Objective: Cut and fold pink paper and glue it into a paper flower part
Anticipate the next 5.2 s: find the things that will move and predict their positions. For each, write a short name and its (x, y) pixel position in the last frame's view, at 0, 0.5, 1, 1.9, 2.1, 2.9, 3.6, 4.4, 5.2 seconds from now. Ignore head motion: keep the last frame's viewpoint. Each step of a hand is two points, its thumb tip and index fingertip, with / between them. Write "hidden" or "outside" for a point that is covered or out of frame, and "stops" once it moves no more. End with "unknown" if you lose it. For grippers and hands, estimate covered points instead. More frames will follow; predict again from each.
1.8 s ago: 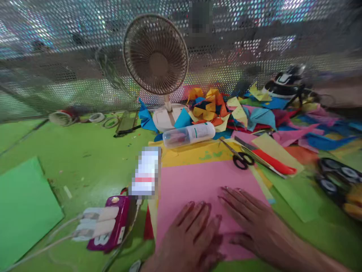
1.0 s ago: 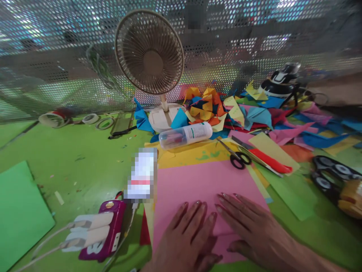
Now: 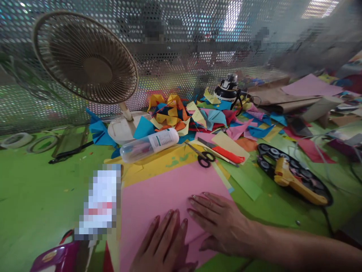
pink paper sheet: (168, 206) (167, 214) (169, 215) (172, 224) (168, 222) (171, 219) (175, 218) (169, 223) (169, 214)
orange utility knife: (223, 152) (223, 152) (223, 152) (223, 152) (223, 152) (223, 152) (223, 152) (223, 152) (233, 152)
pale yellow paper strip: (218, 154) (218, 154) (218, 154) (218, 154) (218, 154) (218, 154) (218, 154) (218, 154) (218, 145)
left hand: (188, 264)/(187, 226) outside/(194, 236) outside/(190, 248) outside/(161, 266) (198, 271)/outside (211, 247)/outside (176, 267)/outside outside/(193, 233) (185, 255)/(181, 212)
right hand: (202, 249)/(190, 215) (208, 260)/(190, 218) (210, 245)/(198, 207) (224, 223)/(212, 198) (209, 244)/(217, 240) (210, 259)/(221, 237) (229, 233)/(240, 221) (226, 181)/(230, 182) (229, 162)/(225, 149)

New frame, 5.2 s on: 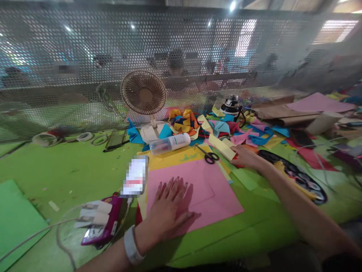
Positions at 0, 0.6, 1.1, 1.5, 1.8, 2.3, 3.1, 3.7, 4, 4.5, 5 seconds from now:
orange utility knife: (235, 153) (238, 151) (225, 156) (222, 160) (220, 160) (224, 166) (221, 161) (220, 160) (221, 161) (226, 170) (232, 184)
pale yellow paper strip: (230, 144) (234, 145) (240, 151) stops
right hand: (231, 161)/(229, 151) (239, 161)/(233, 145) (226, 161)/(223, 160) (220, 163)/(226, 171) (219, 165)/(224, 171) (225, 185)/(223, 179) (220, 171)/(224, 170) (220, 171)/(223, 170) (220, 173)/(222, 171) (224, 183)/(216, 177) (229, 195)/(220, 182)

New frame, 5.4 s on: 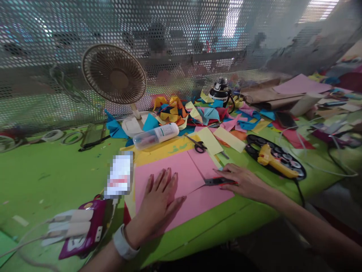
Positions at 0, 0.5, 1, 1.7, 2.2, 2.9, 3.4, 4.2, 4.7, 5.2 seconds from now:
orange utility knife: (223, 181) (220, 184) (218, 186) (213, 190) (209, 192) (209, 187) (209, 190) (203, 193) (200, 195) (199, 197)
right hand: (222, 186)/(213, 173) (222, 190)/(213, 181) (219, 191)/(210, 182) (214, 194)/(206, 186) (210, 197)/(203, 189) (209, 192)/(204, 184) (212, 194)/(205, 186) (202, 198)/(196, 191) (200, 200)/(195, 193) (203, 201)/(197, 193)

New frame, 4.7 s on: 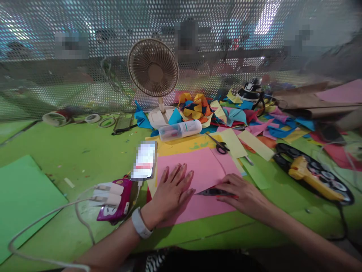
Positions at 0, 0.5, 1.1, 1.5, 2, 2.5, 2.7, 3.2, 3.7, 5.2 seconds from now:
orange utility knife: (220, 193) (218, 195) (216, 193) (214, 195) (212, 198) (210, 198) (209, 199) (206, 199) (203, 200) (252, 155)
right hand: (220, 197)/(214, 189) (223, 199)/(216, 190) (214, 199)/(211, 190) (216, 201)/(210, 192) (217, 203)/(210, 194) (211, 204)/(207, 195) (212, 205)/(208, 196) (207, 207)/(204, 197) (203, 208)/(201, 200) (231, 164)/(231, 150)

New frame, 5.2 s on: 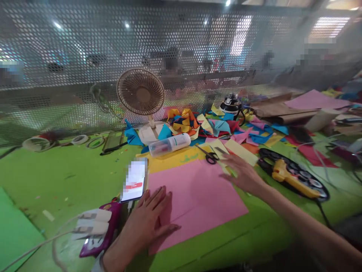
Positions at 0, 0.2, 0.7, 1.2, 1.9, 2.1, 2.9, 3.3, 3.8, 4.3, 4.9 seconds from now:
pink paper sheet: (181, 192) (182, 191) (184, 192) (187, 187) (187, 182) (187, 183) (191, 187) (190, 186) (191, 186) stops
left hand: (173, 227)/(172, 193) (172, 229)/(174, 194) (176, 228)/(177, 195) (165, 215)/(184, 196) (186, 200)/(193, 196) (182, 207)/(193, 199) (186, 191)/(184, 200) (183, 190)/(181, 195) (180, 197)/(184, 182) (182, 203)/(188, 186) (175, 202)/(188, 187)
right hand: (222, 175)/(219, 160) (215, 209)/(202, 181) (211, 203)/(203, 193) (216, 209)/(206, 191) (215, 197)/(211, 193) (217, 201)/(210, 191) (212, 210)/(202, 192) (214, 229)/(197, 197) (214, 229)/(198, 197) (213, 225)/(199, 195) (211, 219)/(201, 191)

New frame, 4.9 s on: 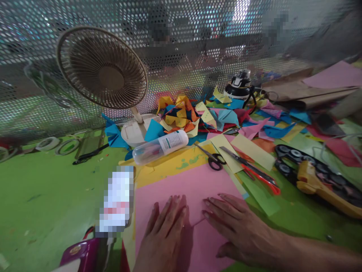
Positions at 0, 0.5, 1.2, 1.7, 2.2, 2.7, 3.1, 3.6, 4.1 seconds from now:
left hand: (171, 231)/(188, 209) (182, 234)/(195, 213) stops
right hand: (221, 258)/(205, 216) (221, 257)/(205, 215) (219, 254)/(207, 216) (219, 254)/(207, 216) stops

